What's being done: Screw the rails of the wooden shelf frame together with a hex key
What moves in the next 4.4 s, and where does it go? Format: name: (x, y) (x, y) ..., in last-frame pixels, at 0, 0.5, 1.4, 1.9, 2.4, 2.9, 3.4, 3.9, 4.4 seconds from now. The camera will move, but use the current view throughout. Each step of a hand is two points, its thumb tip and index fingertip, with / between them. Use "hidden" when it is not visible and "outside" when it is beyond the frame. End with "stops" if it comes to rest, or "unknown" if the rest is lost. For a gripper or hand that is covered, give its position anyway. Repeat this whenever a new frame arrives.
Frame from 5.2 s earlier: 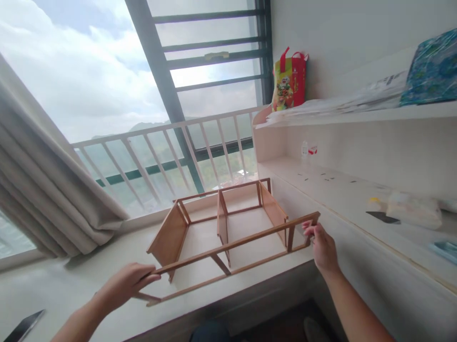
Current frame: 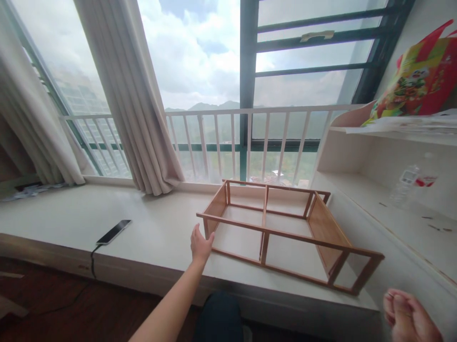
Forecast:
left hand: (211, 232)/(199, 224) (213, 224)/(209, 223) (213, 235)/(213, 243) (214, 231)/(212, 234) (219, 239)/(212, 234) (213, 257)/(200, 247) (195, 250)/(199, 243) (210, 242)/(212, 229) (212, 239)/(213, 227)
right hand: (395, 294)/(390, 298) (375, 291)/(372, 286) (367, 260)/(363, 254) (350, 318)/(340, 323) (336, 307)/(338, 321) (298, 292)/(300, 297) (276, 288)/(276, 298) (221, 236)/(220, 244) (217, 234)/(217, 242)

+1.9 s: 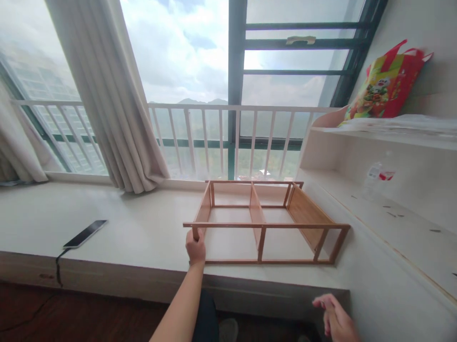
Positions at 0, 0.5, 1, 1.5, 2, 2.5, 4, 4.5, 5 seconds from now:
left hand: (200, 228)/(198, 231) (205, 235)/(199, 231) (199, 253)/(185, 244) (180, 248)/(184, 240) (196, 238)/(198, 225) (198, 235)/(199, 223) (192, 236)/(202, 236) stops
right hand: (325, 298)/(317, 303) (314, 289)/(316, 302) (281, 280)/(283, 285) (261, 278)/(261, 287) (207, 231)/(206, 240) (203, 230)/(203, 238) (194, 235)/(200, 235) stops

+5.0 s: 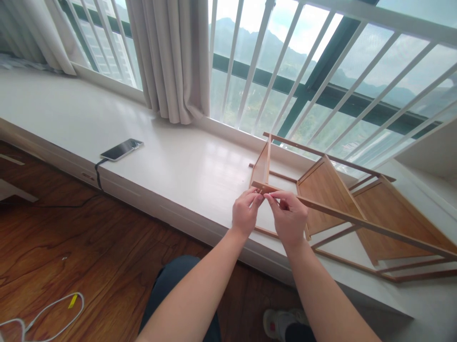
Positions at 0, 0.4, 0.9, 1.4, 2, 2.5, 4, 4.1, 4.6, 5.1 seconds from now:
left hand: (261, 196)/(267, 197) (263, 195)/(264, 198) (262, 194)/(265, 194) (262, 193)/(267, 192) (263, 193)/(264, 195) (263, 194)/(264, 195) (263, 193)/(265, 194) (262, 193)/(265, 194) (262, 191)/(263, 193) (263, 190)/(259, 189)
right hand: (268, 195)/(269, 198) (267, 194)/(266, 196) (271, 192)/(269, 192) (266, 190)/(263, 189) (266, 193)/(265, 189) (269, 194)/(266, 188) (264, 185)/(267, 182) (263, 186)/(266, 178) stops

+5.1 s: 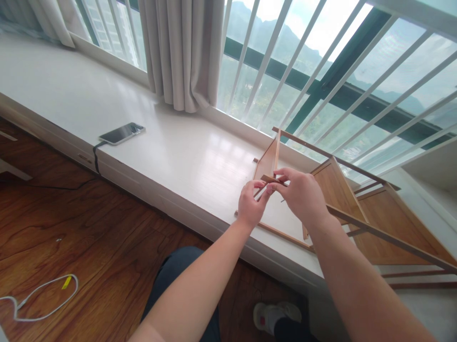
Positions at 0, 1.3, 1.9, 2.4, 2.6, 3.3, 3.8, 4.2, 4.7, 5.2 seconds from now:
silver hex key: (283, 200) hidden hidden hidden hidden (301, 205) (279, 211) (275, 218) hidden hidden
left hand: (271, 188)/(265, 187) (272, 187)/(266, 184) (273, 188)/(267, 185) (275, 190)/(267, 185) (274, 190)/(268, 186) (269, 192)/(260, 178) (278, 214)/(276, 223) (282, 206)/(274, 213) (285, 202)/(274, 208) (287, 206)/(275, 213)
right hand: (272, 183)/(273, 174) (272, 183)/(272, 177) (270, 183)/(272, 177) (272, 185)/(272, 176) (272, 185)/(272, 176) (320, 172)/(299, 175) (301, 199)/(290, 198) (284, 208)/(282, 204) (280, 244)/(272, 241) (279, 250)/(270, 259)

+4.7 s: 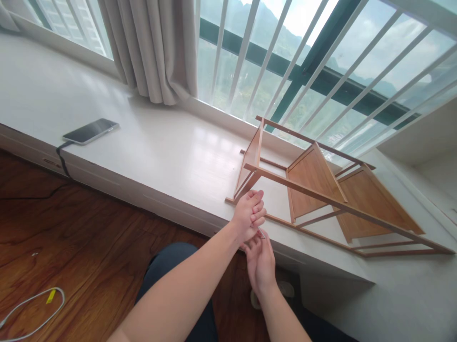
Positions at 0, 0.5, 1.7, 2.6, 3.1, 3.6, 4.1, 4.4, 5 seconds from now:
left hand: (267, 190)/(258, 198) (269, 194)/(259, 202) (257, 181)/(257, 190) (255, 176)/(259, 182) (253, 176)/(255, 182) (254, 175)/(255, 182) stops
right hand: (266, 231)/(259, 229) (264, 237)/(257, 247) (256, 195)/(251, 199) (251, 188)/(251, 196) (249, 188)/(249, 196) (252, 187)/(261, 192) (251, 189)/(253, 195) stops

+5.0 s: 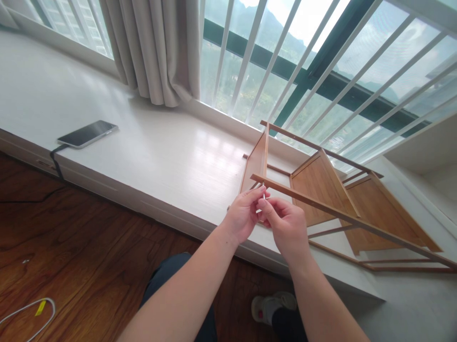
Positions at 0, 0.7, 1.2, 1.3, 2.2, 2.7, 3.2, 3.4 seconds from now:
right hand: (259, 201)/(258, 210) (263, 201)/(273, 201) (265, 202)/(265, 204) (263, 201)/(261, 205) (262, 206)/(265, 204) (265, 203)/(269, 203) (266, 203)/(270, 195) (266, 202)/(270, 195)

